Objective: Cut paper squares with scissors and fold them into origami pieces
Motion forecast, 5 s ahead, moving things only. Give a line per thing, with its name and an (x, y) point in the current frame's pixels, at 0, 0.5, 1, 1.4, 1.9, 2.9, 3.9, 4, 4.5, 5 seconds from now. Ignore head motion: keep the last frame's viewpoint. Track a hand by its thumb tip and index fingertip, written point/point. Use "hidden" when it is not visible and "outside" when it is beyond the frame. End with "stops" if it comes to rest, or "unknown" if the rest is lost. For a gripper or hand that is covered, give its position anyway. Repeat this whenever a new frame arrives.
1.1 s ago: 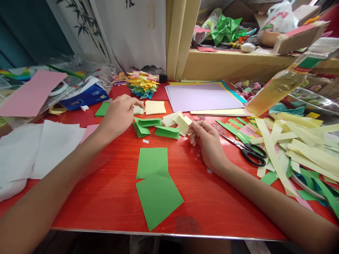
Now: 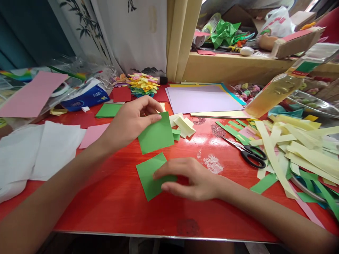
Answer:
green paper square: (156, 133) (174, 134) (182, 132) (184, 133) (176, 143) (176, 143) (176, 133) (177, 133) (181, 130) (180, 129)
left hand: (162, 116)/(163, 113) (172, 126)/(176, 118) (186, 151)/(192, 120) (190, 156)/(192, 124) (177, 130)/(181, 127) (175, 129)/(178, 126) (172, 125)/(170, 126) (171, 125)/(168, 124) (173, 129)/(171, 125) (172, 131)/(174, 127)
right hand: (163, 187)/(154, 182) (180, 136)/(182, 147) (181, 137)/(183, 150) (183, 135)/(185, 152) (181, 139)/(179, 148) (180, 139)/(180, 152) (184, 134)/(180, 137) (186, 132)/(184, 131) (187, 131)/(182, 130) (187, 130)/(184, 128)

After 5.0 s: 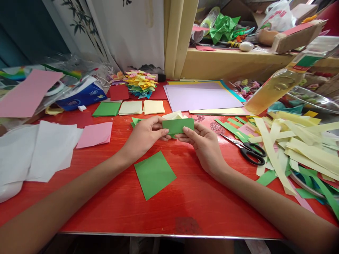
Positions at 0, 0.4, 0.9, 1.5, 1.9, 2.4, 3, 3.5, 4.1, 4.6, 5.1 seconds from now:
green paper square: (178, 127) (178, 127) (177, 128) (174, 132) (168, 145) (173, 146) (160, 140) (145, 160) stops
green paper square: (155, 174) (155, 174) (155, 174) (155, 174) (155, 174) (155, 174) (155, 174) (154, 190) (172, 148) (175, 135) (179, 133)
left hand: (170, 129)/(172, 125) (172, 131)/(173, 124) (172, 128)/(173, 129) (172, 131)/(170, 133) (174, 134)/(170, 137) (173, 130)/(169, 137) (162, 118)/(158, 127) (152, 129)/(151, 133) (166, 125)/(163, 131) (163, 129)/(167, 129) (173, 149)/(174, 142)
right hand: (185, 128)/(182, 125) (187, 127)/(184, 126) (186, 128)/(183, 128) (183, 130)/(181, 131) (176, 136)/(176, 138) (176, 136)/(176, 143) (170, 147)/(169, 157) (160, 173)/(160, 151) (180, 136)/(183, 142) (184, 129)/(178, 125) (185, 126)/(174, 123)

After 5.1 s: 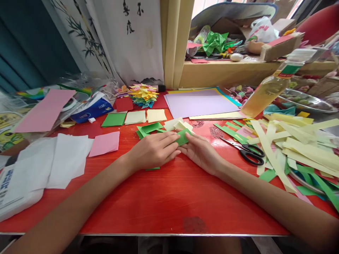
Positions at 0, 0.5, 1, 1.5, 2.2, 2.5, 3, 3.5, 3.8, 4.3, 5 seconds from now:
green paper square: (182, 138) (174, 147) (176, 148) (176, 150) (176, 151) (177, 152) (180, 153) (182, 159) (183, 161) (184, 149) (182, 144)
left hand: (177, 153)/(178, 147) (176, 140)/(179, 129) (175, 141)/(181, 132) (177, 143)/(184, 131) (175, 138)/(182, 134) (177, 139)/(179, 133) (179, 141)/(179, 128) (181, 148)/(184, 131) (181, 149)/(184, 132) (178, 149)/(182, 131) (171, 135)/(176, 133)
right hand: (186, 132)/(177, 129) (178, 142)/(173, 130) (181, 140)/(173, 144) (179, 142)/(174, 146) (180, 141)/(174, 145) (181, 141)/(177, 147) (182, 139)/(179, 144) (180, 140)/(180, 145) (179, 143)/(180, 147) (188, 134)/(190, 140) (195, 130)/(192, 132)

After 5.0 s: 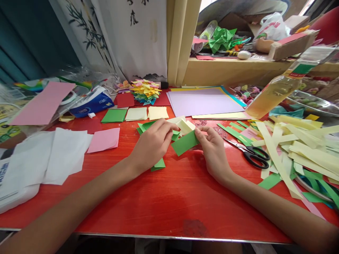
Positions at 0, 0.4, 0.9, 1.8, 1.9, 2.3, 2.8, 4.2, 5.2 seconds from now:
left hand: (173, 134)/(178, 132) (183, 148)/(185, 133) (172, 130)/(172, 127) (175, 148)/(181, 147) (176, 149)/(182, 148) (176, 150)/(182, 150) (175, 151)/(181, 151) (180, 136)/(184, 140) (176, 134)/(179, 131)
right hand: (198, 129)/(195, 132) (188, 136)/(186, 129) (190, 134)/(182, 132) (188, 135)/(181, 139) (188, 136)/(182, 141) (188, 135)/(184, 143) (187, 136)/(180, 139) (184, 140)/(180, 133) (179, 147)/(176, 134)

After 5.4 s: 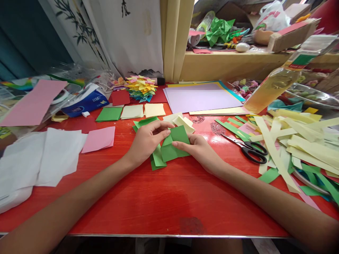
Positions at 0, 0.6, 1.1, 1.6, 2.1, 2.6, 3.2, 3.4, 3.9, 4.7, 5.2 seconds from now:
green paper square: (175, 144) (181, 142) (181, 142) (180, 144) (178, 146) (176, 149) (170, 150) (172, 147) (173, 145) (174, 147) (175, 143)
left hand: (171, 131)/(175, 127) (175, 135)/(178, 127) (175, 136)/(175, 129) (173, 131)/(172, 138) (171, 129)/(170, 137) (171, 129)/(168, 139) (172, 131)/(170, 138) (171, 127)/(170, 135) (173, 132)/(166, 143) (174, 133)/(164, 144) (171, 131)/(170, 132)
right hand: (174, 143)/(170, 141) (179, 137)/(178, 142) (178, 137)/(176, 139) (177, 137)/(171, 137) (184, 136)/(174, 129) (182, 139)/(171, 133) (176, 140)/(167, 141) (179, 136)/(170, 139) (182, 134)/(173, 135) (179, 137)/(174, 144) (179, 136)/(177, 137)

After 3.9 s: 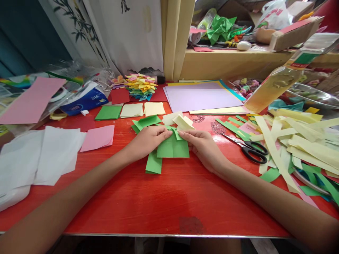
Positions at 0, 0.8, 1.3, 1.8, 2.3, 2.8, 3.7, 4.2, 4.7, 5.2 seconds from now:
green paper square: (173, 144) (173, 146) (174, 142) (180, 129) (182, 127) (179, 130) (178, 132) stops
left hand: (173, 131)/(166, 142) (173, 132)/(164, 144) (171, 130)/(170, 131) (175, 133)/(172, 119) (168, 133)/(176, 127) (173, 134)/(170, 137) stops
right hand: (182, 133)/(173, 135) (179, 136)/(174, 143) (179, 135)/(177, 136) (179, 138)/(178, 142) (194, 121)/(187, 124) (183, 132)/(175, 130) (182, 133)/(174, 134) (181, 134)/(172, 135) stops

